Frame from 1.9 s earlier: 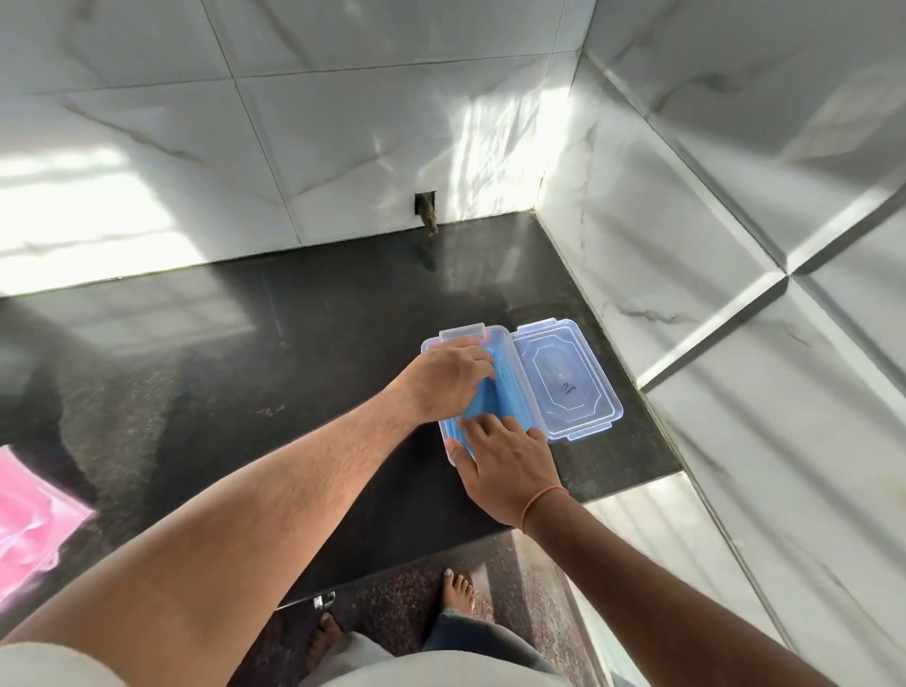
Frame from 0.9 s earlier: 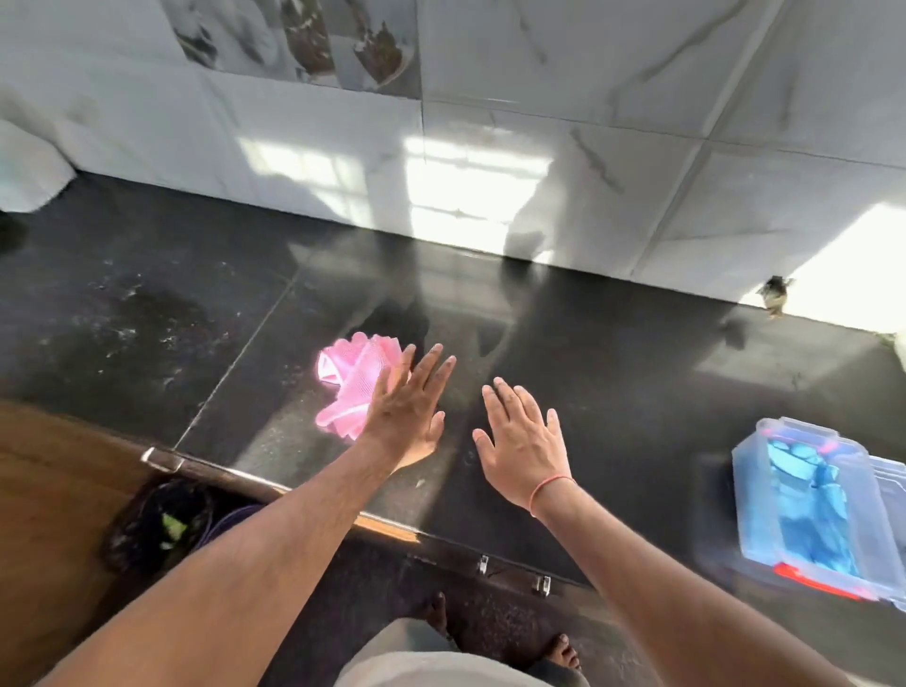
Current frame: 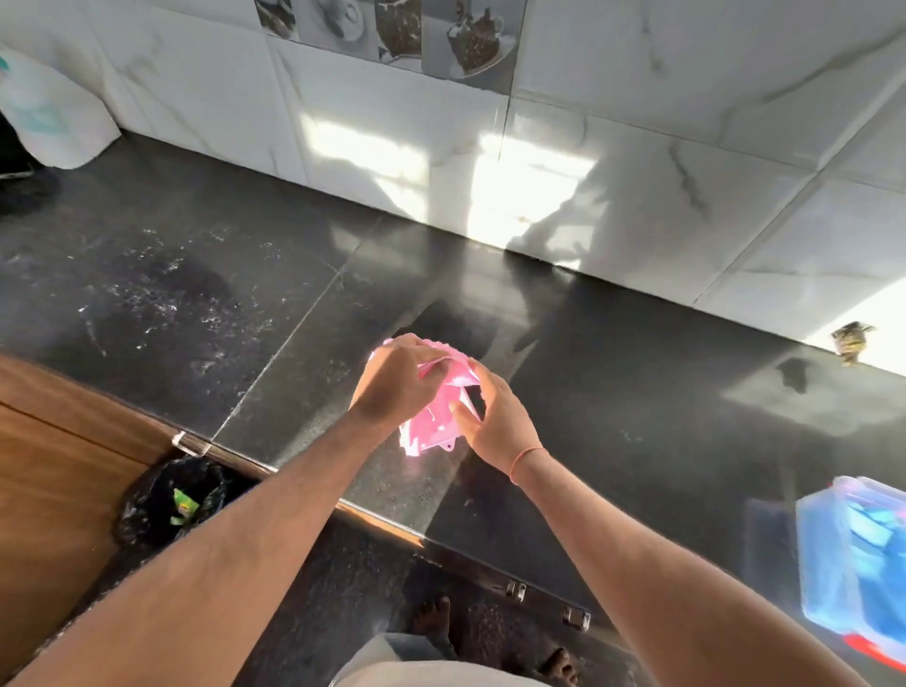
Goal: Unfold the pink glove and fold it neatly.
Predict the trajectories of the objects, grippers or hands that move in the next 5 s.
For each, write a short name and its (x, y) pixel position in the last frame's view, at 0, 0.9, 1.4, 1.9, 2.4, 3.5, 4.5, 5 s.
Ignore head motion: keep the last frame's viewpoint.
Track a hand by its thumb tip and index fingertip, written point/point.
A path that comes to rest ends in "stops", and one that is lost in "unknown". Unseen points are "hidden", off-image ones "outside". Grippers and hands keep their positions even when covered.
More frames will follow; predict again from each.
pink rubber glove: (442, 374) (569, 396) (679, 427) (647, 524) (646, 516) (682, 499) stops
pink rubber glove: (429, 431) (429, 431) (429, 431) (429, 431) (429, 431) (437, 382) (521, 462) (565, 465)
left hand: (445, 361)/(454, 356) (592, 337)/(589, 337) (619, 371)/(651, 382) (602, 474)/(618, 491) (627, 521)/(636, 472) (456, 436)/(448, 397) (510, 522)/(529, 518) (568, 488)/(560, 419)
right hand: (456, 402)/(470, 360) (627, 408)/(622, 403) (752, 445)/(756, 422) (686, 595)/(696, 570) (693, 506)/(692, 499) (521, 454)/(525, 422) (527, 436)/(534, 429) (600, 463)/(613, 444)

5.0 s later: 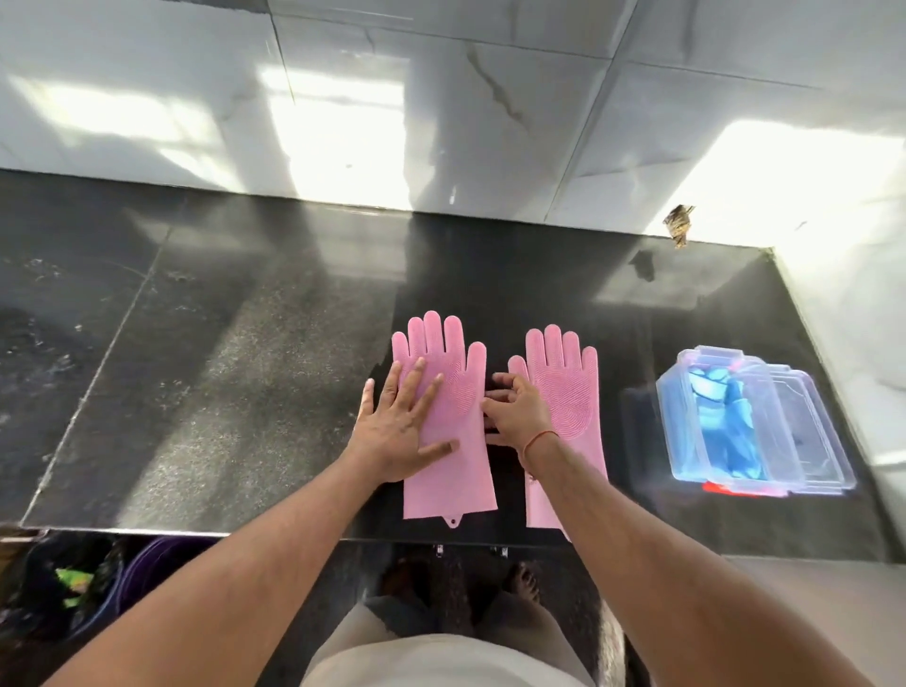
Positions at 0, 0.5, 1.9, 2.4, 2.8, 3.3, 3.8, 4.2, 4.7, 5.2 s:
pink rubber glove: (565, 411) (565, 411) (555, 442) (501, 404) (457, 411) (440, 413) (438, 417) (435, 431) stops
pink rubber glove: (444, 418) (455, 428) (430, 458) (430, 458) (430, 458) hidden hidden hidden hidden hidden
left hand: (455, 438)/(436, 372) (469, 461)/(452, 386) (590, 379)/(582, 378) (477, 350)/(474, 351) (418, 369)/(415, 364) (406, 367)/(431, 357) (406, 364)/(392, 354) (398, 428)/(384, 425) (416, 481)/(405, 493) (423, 483)/(412, 502)
right hand: (482, 404)/(493, 381) (486, 433)/(494, 416) (593, 521)/(590, 486) (517, 494)/(501, 456) (454, 499)/(437, 461) (432, 499)/(415, 463) (435, 514)/(415, 486) (486, 488)/(484, 484) (491, 488)/(493, 492) (498, 489)/(498, 493)

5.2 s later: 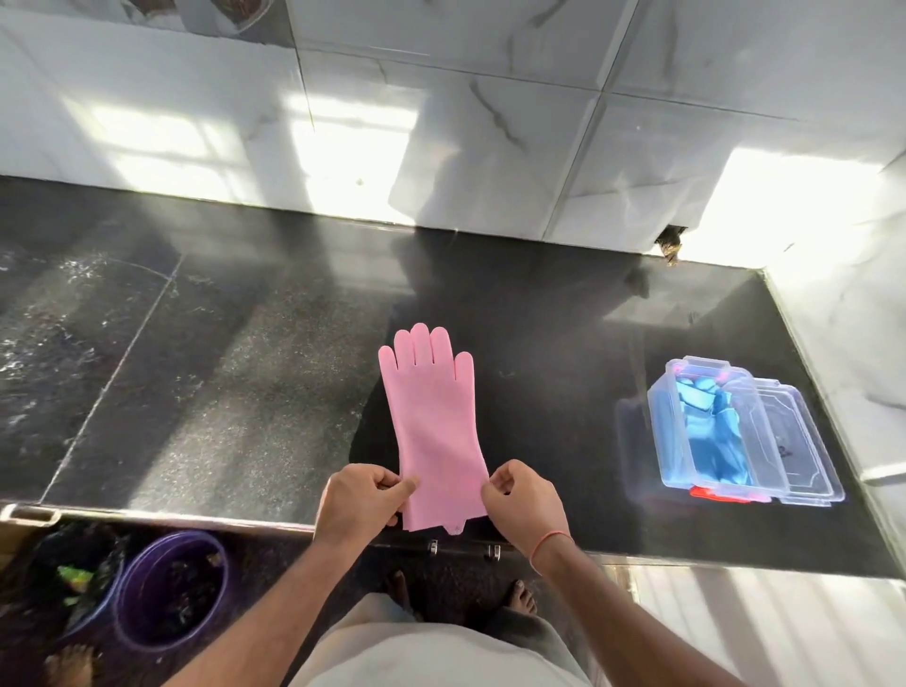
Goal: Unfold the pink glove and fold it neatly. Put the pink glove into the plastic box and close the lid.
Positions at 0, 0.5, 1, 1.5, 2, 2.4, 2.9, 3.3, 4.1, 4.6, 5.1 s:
pink rubber glove: (433, 429) (434, 432) (433, 431) (444, 467) (446, 458) (442, 435) (439, 439) (431, 432) (442, 446) (586, 409) (732, 419)
pink rubber glove: hidden hidden hidden hidden (450, 478) (443, 438) (440, 446) (433, 439) (440, 456) (573, 417) (713, 424)
left hand: (417, 477)/(407, 495) (413, 509)/(399, 461) (418, 542)/(418, 515) (429, 565)/(433, 552) (416, 448)/(413, 464) (418, 391)/(404, 398) (428, 461)/(399, 403) (435, 460)/(417, 412) (435, 443)/(429, 435) (588, 403)/(565, 380) (708, 411)/(688, 378)
right hand: (489, 486)/(490, 490) (481, 508)/(480, 479) (491, 509)/(488, 502) (504, 554)/(501, 549) (494, 445)/(494, 447) (482, 390)/(481, 396) (464, 410)/(470, 379) (442, 453)/(442, 407) (451, 458)/(460, 454) (599, 409)/(619, 399) (755, 423)/(771, 417)

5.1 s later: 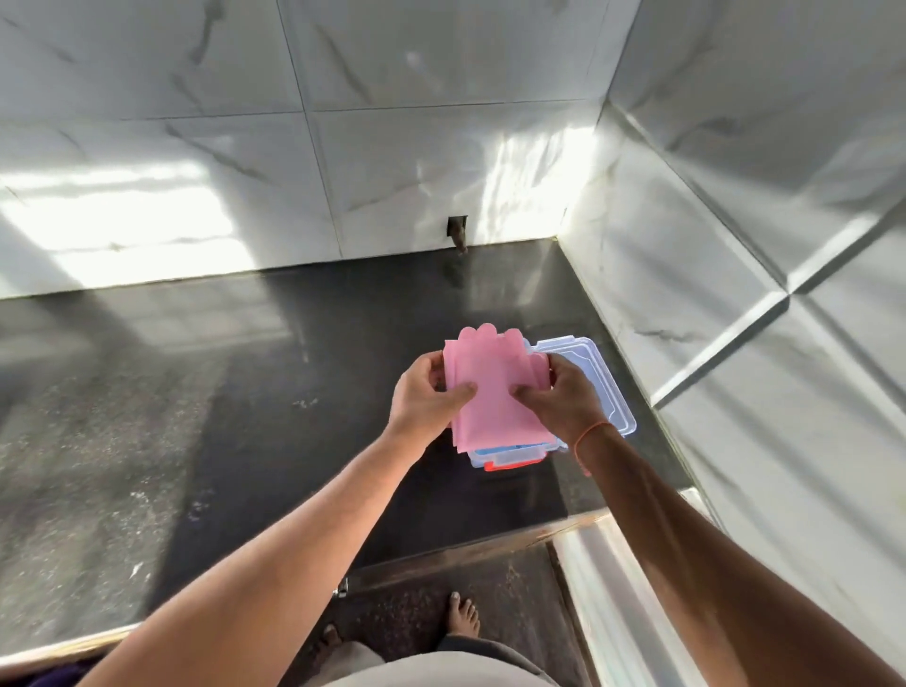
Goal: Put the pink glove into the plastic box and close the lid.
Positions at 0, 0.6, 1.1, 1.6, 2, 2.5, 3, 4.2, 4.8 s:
pink rubber glove: (495, 390) (497, 393) (497, 369) (494, 370) (490, 368) (411, 386) (384, 411) stops
pink rubber glove: (495, 397) (495, 399) (495, 376) (493, 377) (491, 374) (418, 387) (395, 409) hidden (394, 416)
clear plastic box with red latches: (507, 432) (507, 432) (498, 395) (496, 394) (485, 385) (408, 390) (379, 414) (387, 407) (387, 407)
clear plastic lid: (595, 380) (595, 380) (595, 380) (595, 380) (595, 380) (595, 380) (595, 380) (587, 391) (557, 352)
left hand: (469, 389)/(453, 362) (484, 384)/(455, 355) (494, 413)/(496, 367) (488, 443)/(493, 371) (479, 400)/(478, 363) (367, 427)/(381, 410) (346, 465)/(354, 427) (555, 361)/(551, 334) (508, 308)/(494, 324)
right hand: (513, 387)/(529, 377) (520, 395)/(542, 365) (498, 420)/(492, 379) (474, 438)/(483, 386) (473, 416)/(472, 380) (451, 438)/(432, 419) (433, 453)/(411, 419) (605, 440)/(600, 447) (598, 388)/(589, 415)

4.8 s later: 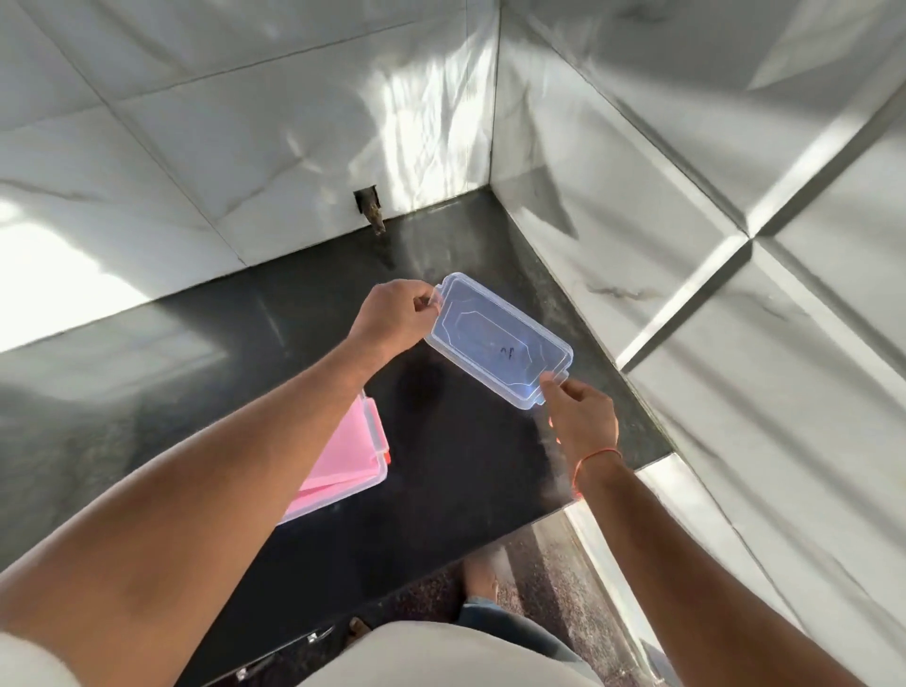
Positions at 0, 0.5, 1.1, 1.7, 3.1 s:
clear plastic box with red latches: (340, 462) (340, 462) (340, 462) (300, 462) (304, 453)
clear plastic lid: (495, 341) (334, 364) (299, 440) (306, 450) (310, 444)
left hand: (432, 298)/(417, 322) (201, 378)/(238, 353) (215, 476)/(215, 463) (227, 481)/(214, 481) (215, 475)/(231, 460)
right hand: (549, 373)/(546, 403) (427, 388)/(406, 358) (351, 420)/(364, 404) (359, 436)/(373, 425) (354, 421)/(361, 403)

